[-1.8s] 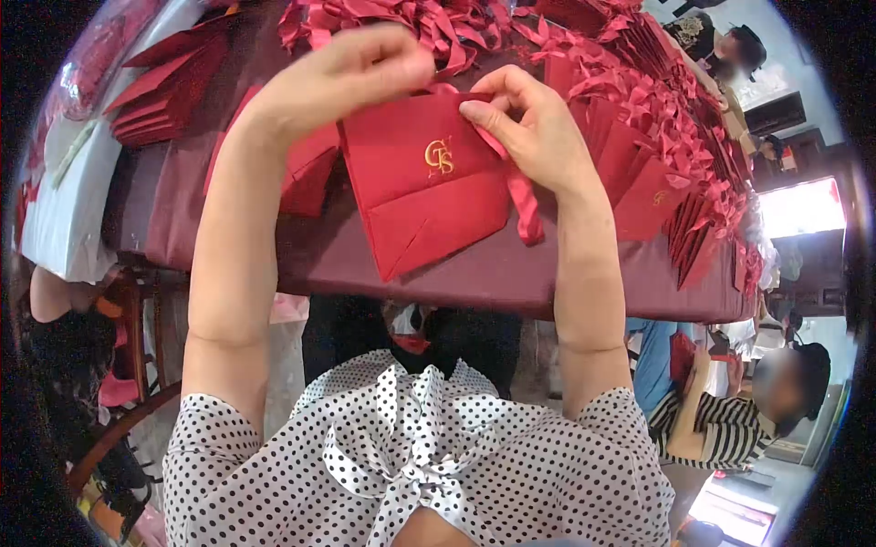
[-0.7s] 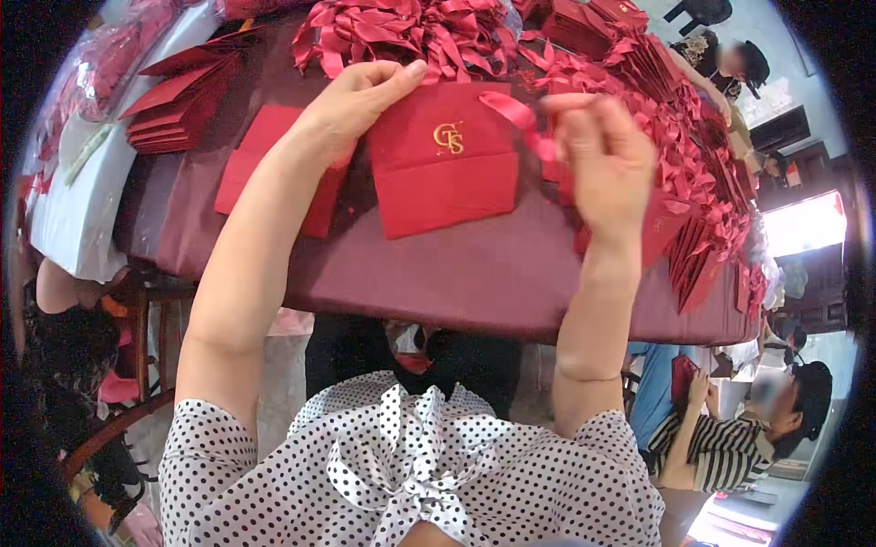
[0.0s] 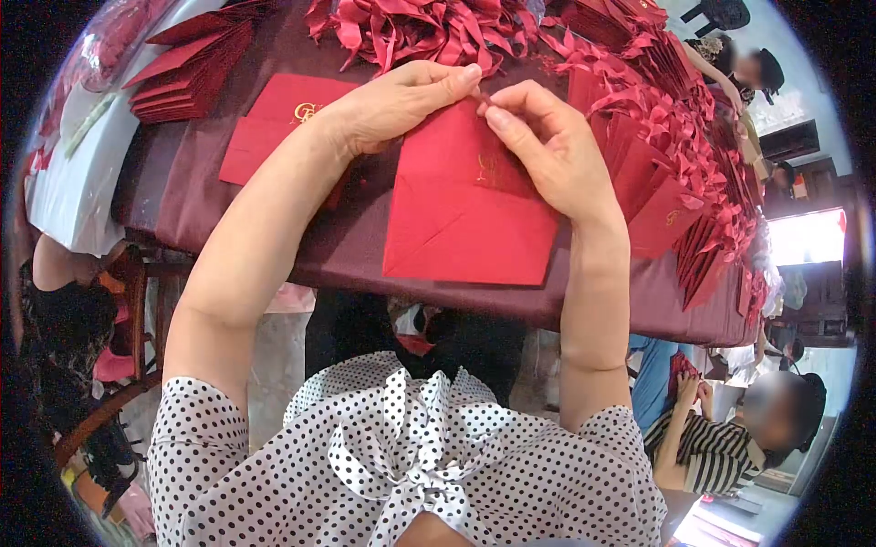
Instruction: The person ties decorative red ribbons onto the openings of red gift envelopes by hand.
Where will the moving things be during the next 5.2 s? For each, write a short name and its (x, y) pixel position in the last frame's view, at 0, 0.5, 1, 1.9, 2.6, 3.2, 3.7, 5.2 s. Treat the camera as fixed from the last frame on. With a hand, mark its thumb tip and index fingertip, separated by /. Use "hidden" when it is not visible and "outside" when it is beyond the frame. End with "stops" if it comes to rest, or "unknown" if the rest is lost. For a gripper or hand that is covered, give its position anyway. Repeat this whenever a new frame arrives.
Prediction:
red paper gift bag with gold logo: (472, 191) (480, 169) (480, 162) (484, 177) (476, 192) (515, 143) (461, 181) (453, 207)
red satin ribbon: (482, 101) (500, 92) (501, 87) (488, 119) (459, 112) (468, 42) (519, 152) hidden
left hand: (477, 74)/(479, 108) (464, 97)/(461, 95) (466, 87)/(473, 83) (477, 106)/(464, 107) (423, 58)/(406, 56) outside outside (456, 146)/(444, 128)
right hand: (494, 111)/(488, 106) (509, 109)/(505, 92) (509, 100)/(501, 83) (480, 134)/(508, 99) (455, 192)/(517, 166) (609, 177)/(564, 120) (559, 134)/(546, 116) (584, 50)/(587, 45)

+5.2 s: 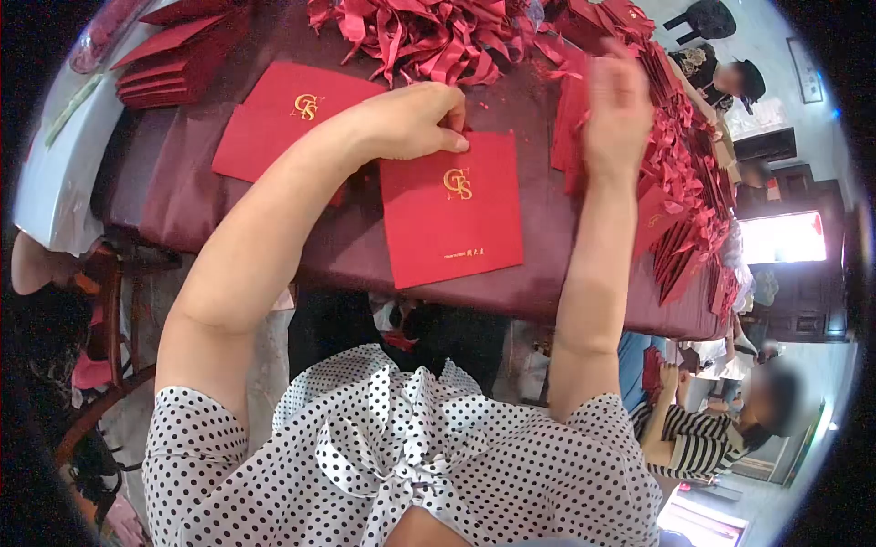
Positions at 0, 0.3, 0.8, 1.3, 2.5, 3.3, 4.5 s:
red paper gift bag with gold logo: (453, 206) (452, 203) (463, 190) (465, 204) (454, 204) (449, 190) (472, 163)
red satin ribbon: hidden (559, 137) (503, 118) (497, 125) (499, 139) (498, 129) (487, 103)
left hand: (459, 148)/(446, 129) (461, 141)/(458, 131) (478, 128)/(480, 116) (478, 117)/(480, 118) (482, 118)/(478, 125) (448, 65)/(453, 53) (466, 74)/(461, 95)
right hand: (591, 67)/(594, 62) (568, 98)/(564, 93) (517, 125)/(515, 116) (510, 129)/(514, 119) (481, 137)/(495, 113) (489, 134)/(498, 112) (492, 126)/(501, 120)

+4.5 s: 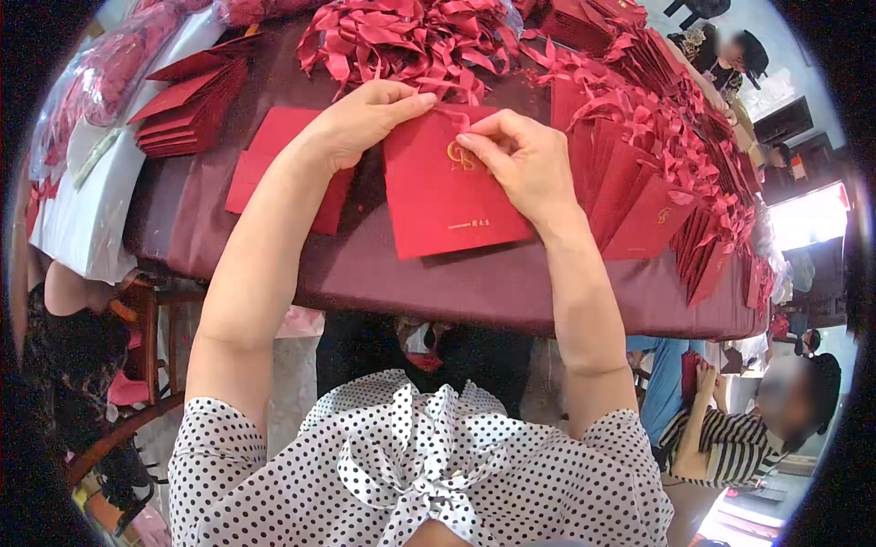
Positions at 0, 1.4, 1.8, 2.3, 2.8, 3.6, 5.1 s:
red paper gift bag with gold logo: (454, 181) (461, 184) (458, 188) (464, 186) (446, 226) (440, 222) (436, 163)
red satin ribbon: (460, 120) (453, 133) (479, 157) (462, 135) (443, 181) (440, 170) (423, 90)
left hand: (435, 96)/(437, 116) (452, 105)/(440, 119) (455, 116)/(433, 107) (465, 119)/(446, 111) (419, 174)/(417, 171) (406, 160)/(393, 159) (338, 25)/(382, 25)
right hand: (468, 142)/(478, 135) (461, 141)/(463, 141) (461, 149)/(473, 151) (464, 147)/(485, 134) (438, 191)/(460, 159) (453, 217)/(476, 175) (468, 172)/(493, 146)

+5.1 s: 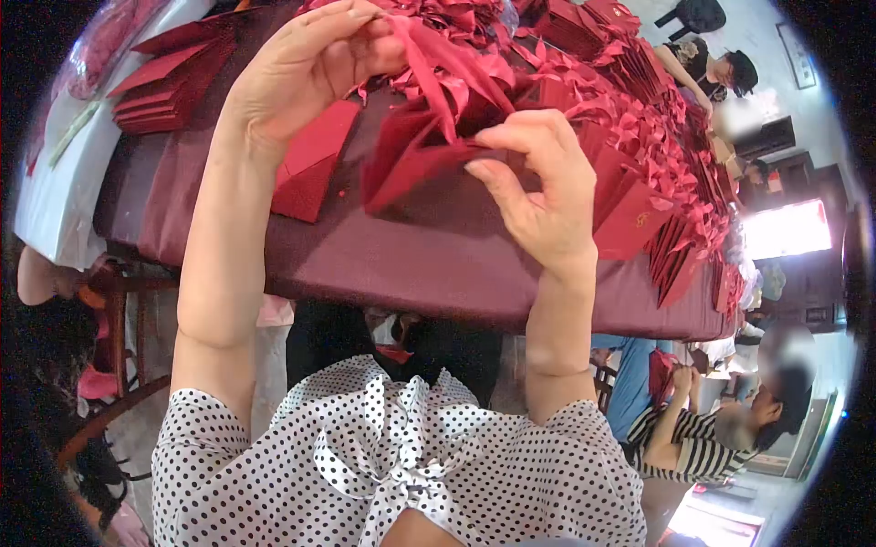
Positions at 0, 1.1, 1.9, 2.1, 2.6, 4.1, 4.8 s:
red paper gift bag with gold logo: (431, 153) (630, 216) (616, 209) (606, 230) (626, 233) stops
red paper gift bag with gold logo: (304, 157) (304, 157) (304, 157) (304, 157) (321, 169) (414, 241) (409, 217)
red satin ribbon: (427, 79) (660, 163) (642, 179) (635, 196) hidden hidden hidden
red satin ribbon: hidden (424, 115) (424, 115) (424, 115) (424, 115) (424, 115) (471, 101)
left hand: (350, 3)/(393, 9) (504, 304)/(520, 269) (573, 276)/(593, 267) (536, 295)/(564, 280) (307, 182)/(298, 134) (429, 202)/(429, 163) (428, 160)/(423, 150)
right hand: (469, 165)/(496, 142) (671, 219)/(691, 210) (625, 219)/(671, 218) (640, 224)/(673, 222) (662, 234)/(685, 228) (456, 147)/(443, 129) (492, 120)/(495, 119)

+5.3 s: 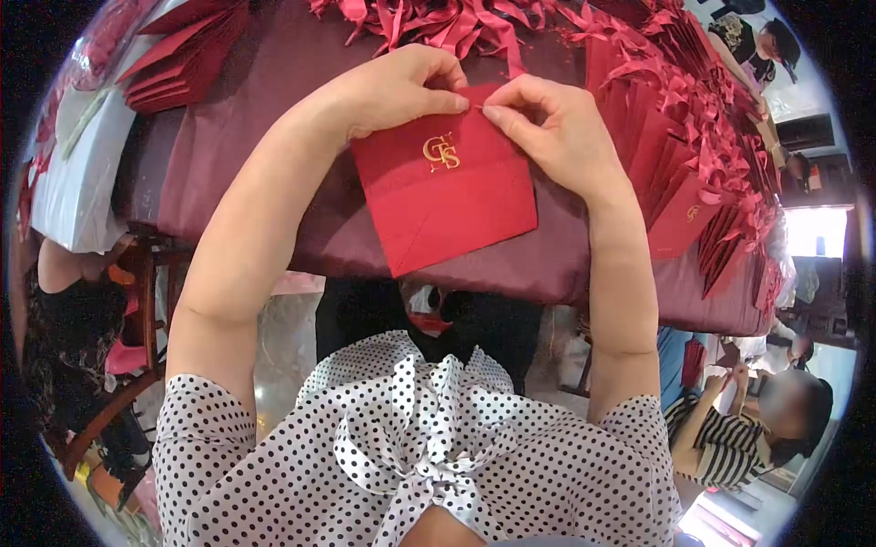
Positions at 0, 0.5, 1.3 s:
red satin ribbon: (482, 108) (489, 101) (499, 105)
left hand: (467, 104)/(462, 101) (466, 86)/(465, 94) (470, 118)/(475, 102)

